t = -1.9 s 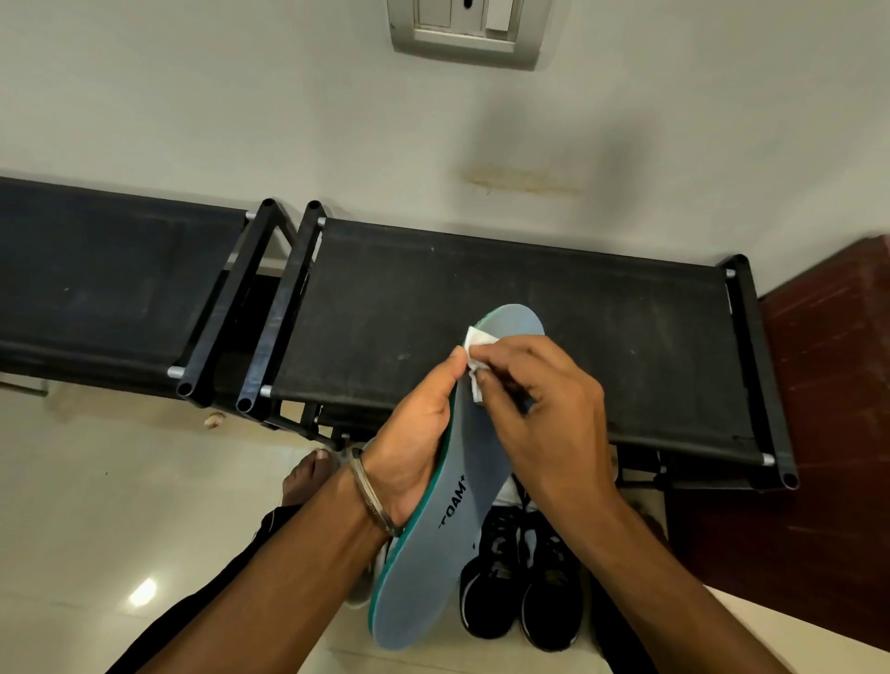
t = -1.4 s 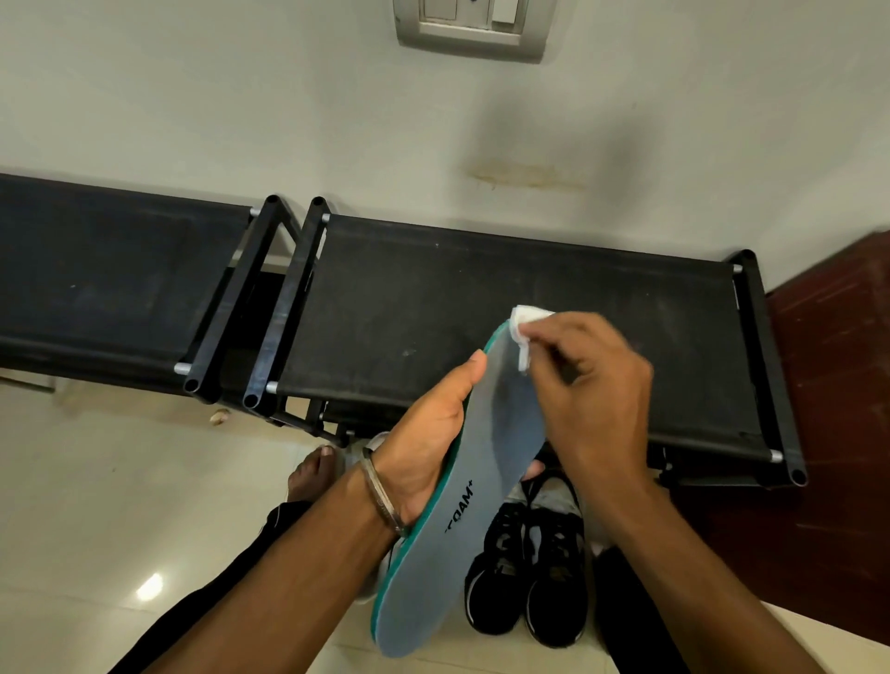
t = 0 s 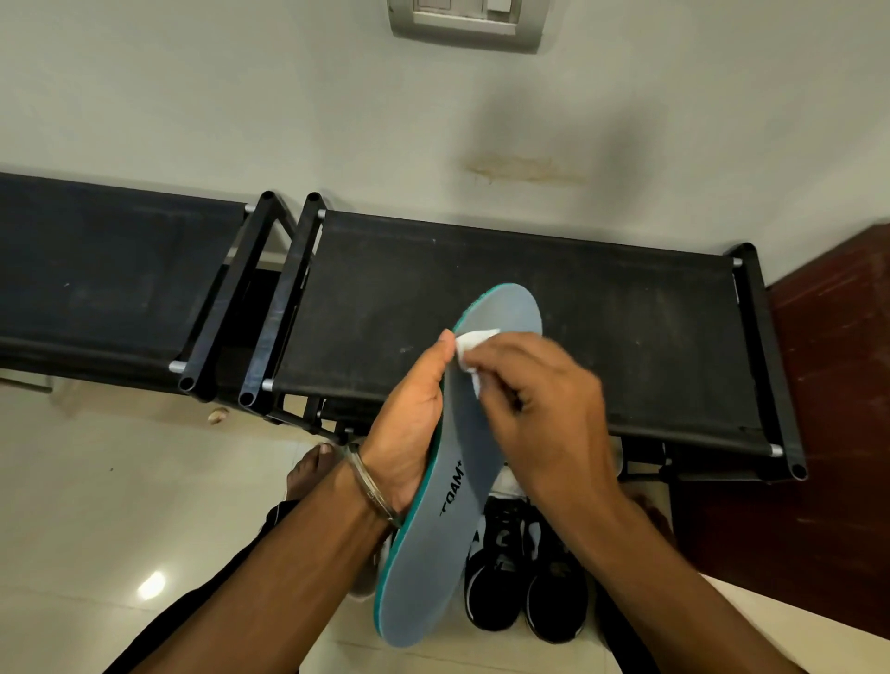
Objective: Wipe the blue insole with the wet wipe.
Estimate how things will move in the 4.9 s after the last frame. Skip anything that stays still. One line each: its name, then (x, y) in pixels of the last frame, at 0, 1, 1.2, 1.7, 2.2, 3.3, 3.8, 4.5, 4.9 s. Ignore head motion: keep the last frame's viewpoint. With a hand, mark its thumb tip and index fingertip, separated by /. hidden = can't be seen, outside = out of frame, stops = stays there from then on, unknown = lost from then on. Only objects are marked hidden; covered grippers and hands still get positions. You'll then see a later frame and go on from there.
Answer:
blue insole with FOAM print: (453, 466) (446, 430) (425, 424) (436, 431) (443, 447) (459, 466) (428, 445) (472, 476) (468, 478)
white wet wipe: (473, 347) (506, 340) (439, 385) (443, 375) (457, 359) (536, 311) (423, 403) (543, 319) (542, 316)
left hand: (456, 332)/(520, 351) (411, 312)/(486, 335) (390, 306)/(470, 335) (404, 307)/(483, 335) (445, 324)/(515, 349) (464, 338)/(529, 364) (424, 319)/(497, 344) (485, 348)/(544, 372) (488, 352)/(547, 377)
right hand: (492, 370)/(477, 355) (504, 380)/(492, 361) (461, 409)/(447, 392) (460, 398)/(449, 378) (487, 372)/(474, 356) (541, 332)/(532, 315) (453, 412)/(438, 398) (547, 339)/(538, 324) (554, 339)/(542, 324)

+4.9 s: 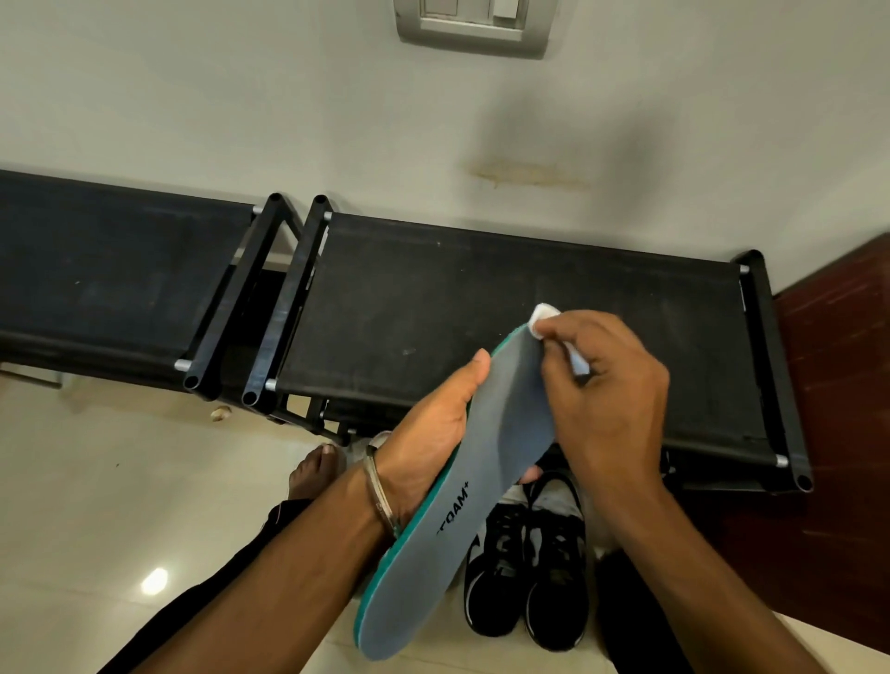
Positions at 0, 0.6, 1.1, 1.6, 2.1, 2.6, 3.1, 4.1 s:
blue insole with FOAM print: (467, 482) (443, 459) (456, 458) (417, 432) (428, 441) (447, 447) (444, 444) (404, 459)
white wet wipe: (544, 321) (445, 383) (505, 353) (421, 429) (481, 364) (497, 364) (506, 391) (456, 516)
left hand: (489, 356)/(548, 382) (455, 327)/(516, 358) (448, 329)/(513, 356) (395, 308)/(468, 334) (452, 335)/(471, 343) (488, 378)/(475, 345) (482, 379)/(467, 343) (382, 410)/(405, 393)
right hand: (556, 344)/(544, 329) (462, 401)/(447, 389) (527, 372)/(517, 355) (428, 441)/(418, 422) (501, 366)/(489, 346) (522, 352)/(520, 339) (513, 365)/(512, 362) (431, 468)/(426, 491)

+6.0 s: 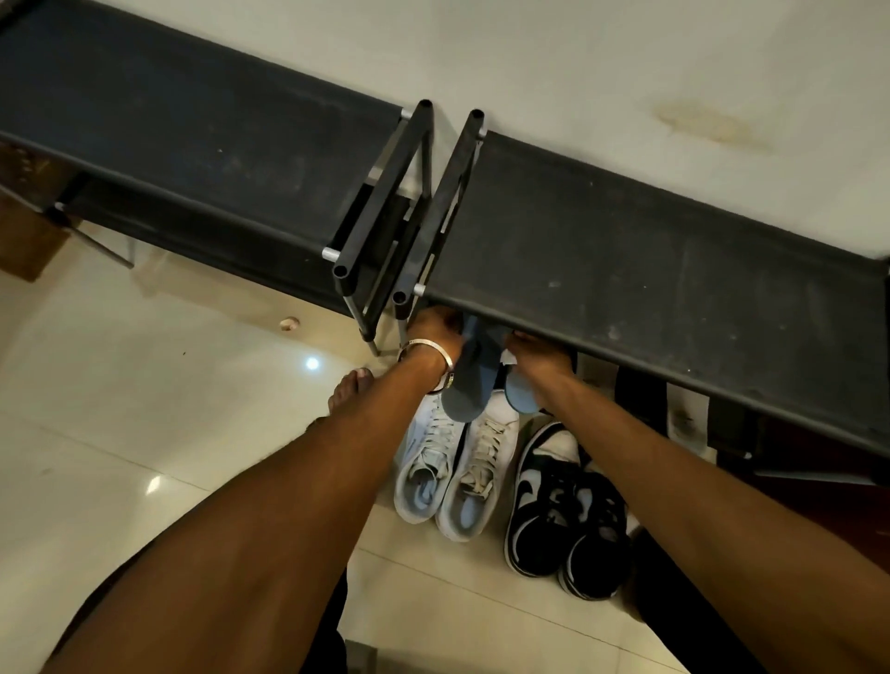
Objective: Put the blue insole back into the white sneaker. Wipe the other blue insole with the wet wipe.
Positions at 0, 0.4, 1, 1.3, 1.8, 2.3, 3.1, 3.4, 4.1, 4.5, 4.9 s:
blue insole with FOAM print: (471, 372) (469, 367) (466, 360) (469, 357) (473, 350) stops
blue insole with small black logo: (521, 389) (522, 387) (524, 384) (524, 378) (532, 370) (532, 373) (560, 454) (577, 500) (681, 386) (637, 318) (649, 325)
white wet wipe: (509, 357) (509, 350) (510, 339) (533, 363) (569, 408) (552, 388) (579, 491) (598, 552) (718, 481) (718, 333) (742, 273)

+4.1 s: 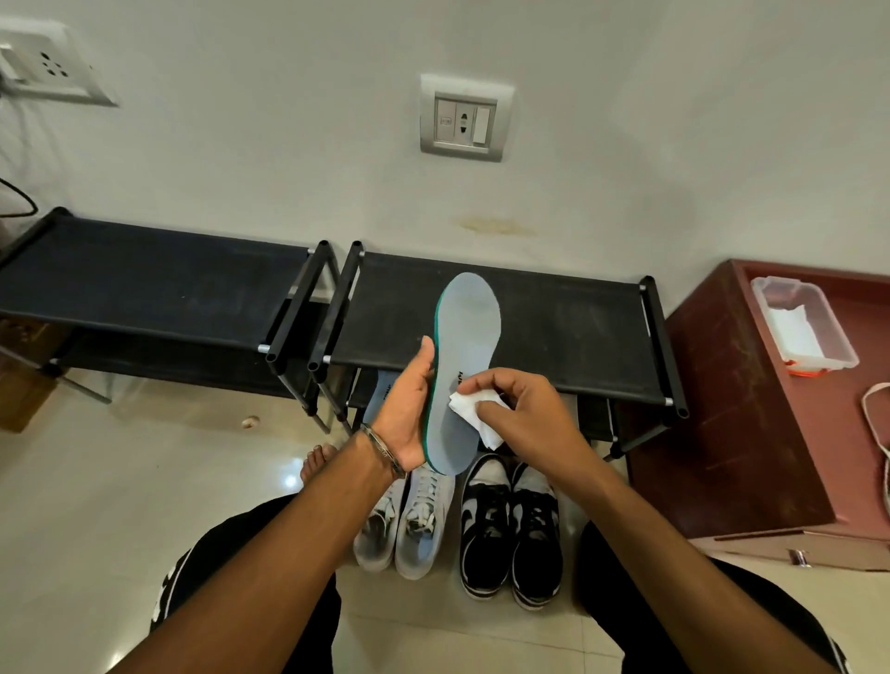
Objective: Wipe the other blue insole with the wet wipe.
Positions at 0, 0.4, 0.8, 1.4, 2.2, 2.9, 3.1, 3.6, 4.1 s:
blue insole with small black logo: (460, 370) (459, 344) (468, 347) (457, 335) (477, 353) (478, 364) (479, 369) (474, 366) (473, 373)
white wet wipe: (477, 413) (496, 341) (501, 304) (457, 320) (485, 302) (478, 303) (501, 294) (481, 299) (487, 293)
left hand: (438, 343)/(485, 358) (449, 317)/(476, 330) (469, 328)/(491, 340) (451, 298)/(485, 308) (466, 295)/(505, 310) (469, 292)/(507, 307) (477, 298)/(512, 312) (476, 296)/(510, 313) (486, 297)/(522, 317)
right hand: (480, 404)/(459, 388) (499, 338)/(497, 311) (510, 303)/(508, 289) (465, 337)/(462, 321) (489, 314)/(488, 302) (484, 319)/(480, 302) (502, 308)/(500, 291) stops

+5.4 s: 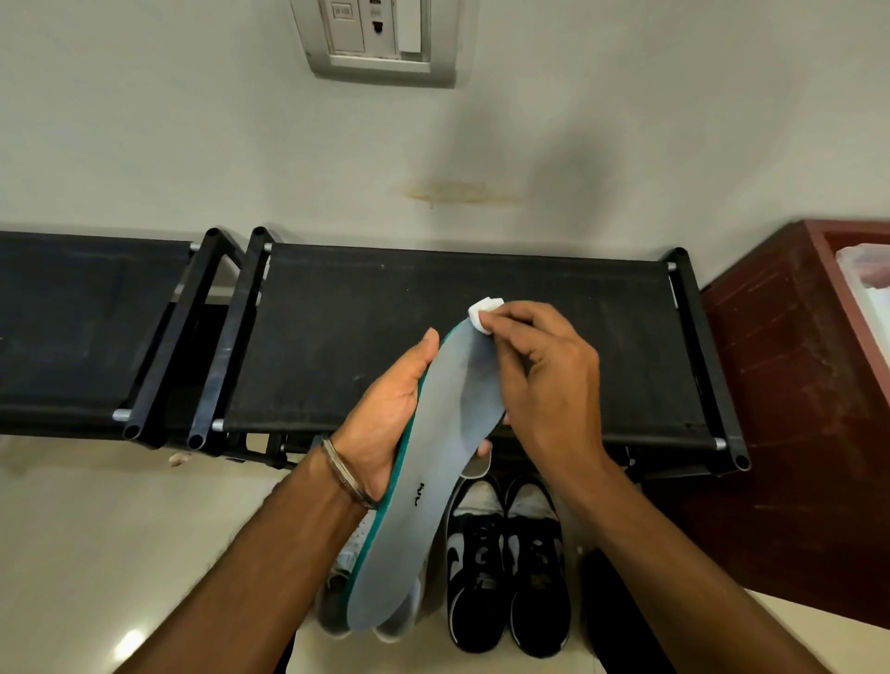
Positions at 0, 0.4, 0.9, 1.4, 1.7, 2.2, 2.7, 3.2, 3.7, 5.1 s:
blue insole with small black logo: (430, 464) (421, 461) (423, 461) (418, 455) (420, 454) (446, 460) (449, 463) (449, 463) (440, 460) (410, 448)
white wet wipe: (484, 313) (442, 336) (473, 325) (485, 335) (488, 332) (487, 316) (470, 318) (502, 305) (477, 324) (469, 354)
left hand: (438, 332)/(500, 363) (432, 333)/(495, 355) (428, 332)/(490, 354) (417, 327)/(478, 349) (416, 329)/(481, 348) (451, 347)/(504, 361) (455, 346)/(511, 365) (451, 344)/(506, 359) (438, 339)/(497, 356) (401, 322)/(469, 339)
right hand: (483, 347)/(471, 323) (472, 356)/(459, 332) (494, 345)/(479, 327) (502, 354)/(483, 345) (514, 348)/(495, 337) (505, 334)/(502, 310) (494, 338)/(485, 317) (505, 338)/(494, 313) (495, 344)/(485, 324) (496, 366)/(480, 353)

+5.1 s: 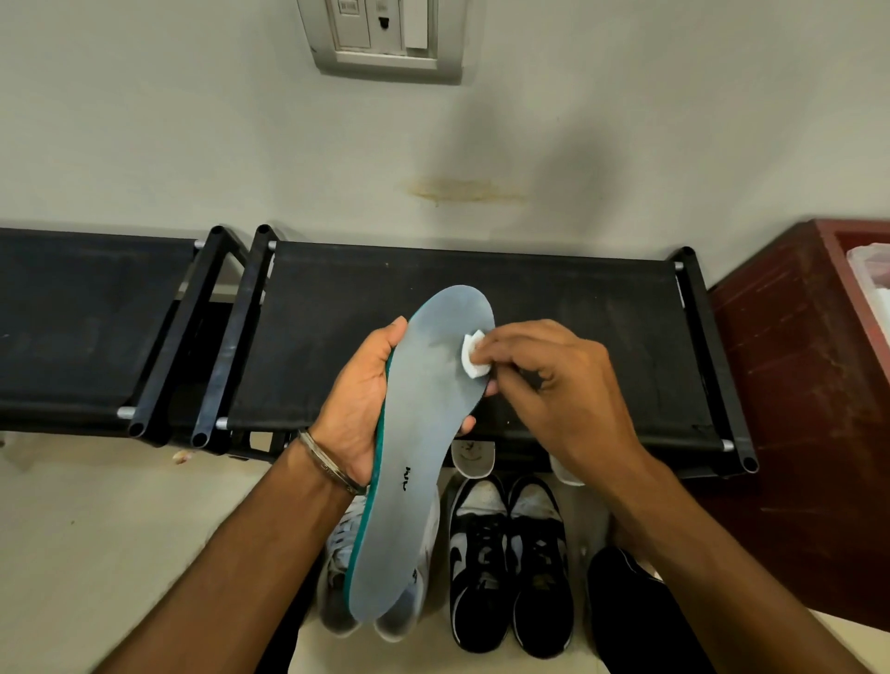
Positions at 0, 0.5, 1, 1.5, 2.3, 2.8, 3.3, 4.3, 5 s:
blue insole with small black logo: (414, 447) (434, 451) (447, 455) (450, 460) (451, 456) (450, 445) (448, 447) (446, 461) (424, 440)
white wet wipe: (474, 353) (481, 329) (431, 345) (478, 316) (494, 317) (482, 327) (457, 341) (456, 326) (403, 378)
left hand: (406, 321)/(474, 338) (426, 327)/(487, 344) (434, 328)/(493, 337) (435, 332)/(495, 344) (432, 327)/(500, 342) (418, 333)/(482, 342) (412, 329)/(480, 340) (428, 334)/(490, 343) (386, 315)/(462, 335)
right hand: (501, 366)/(485, 352) (501, 347)/(488, 331) (448, 362)/(437, 342) (476, 342)/(469, 321) (508, 336)/(500, 316) (494, 346)/(486, 326) (457, 373)/(450, 351) (464, 350)/(452, 328) (427, 392)/(406, 378)

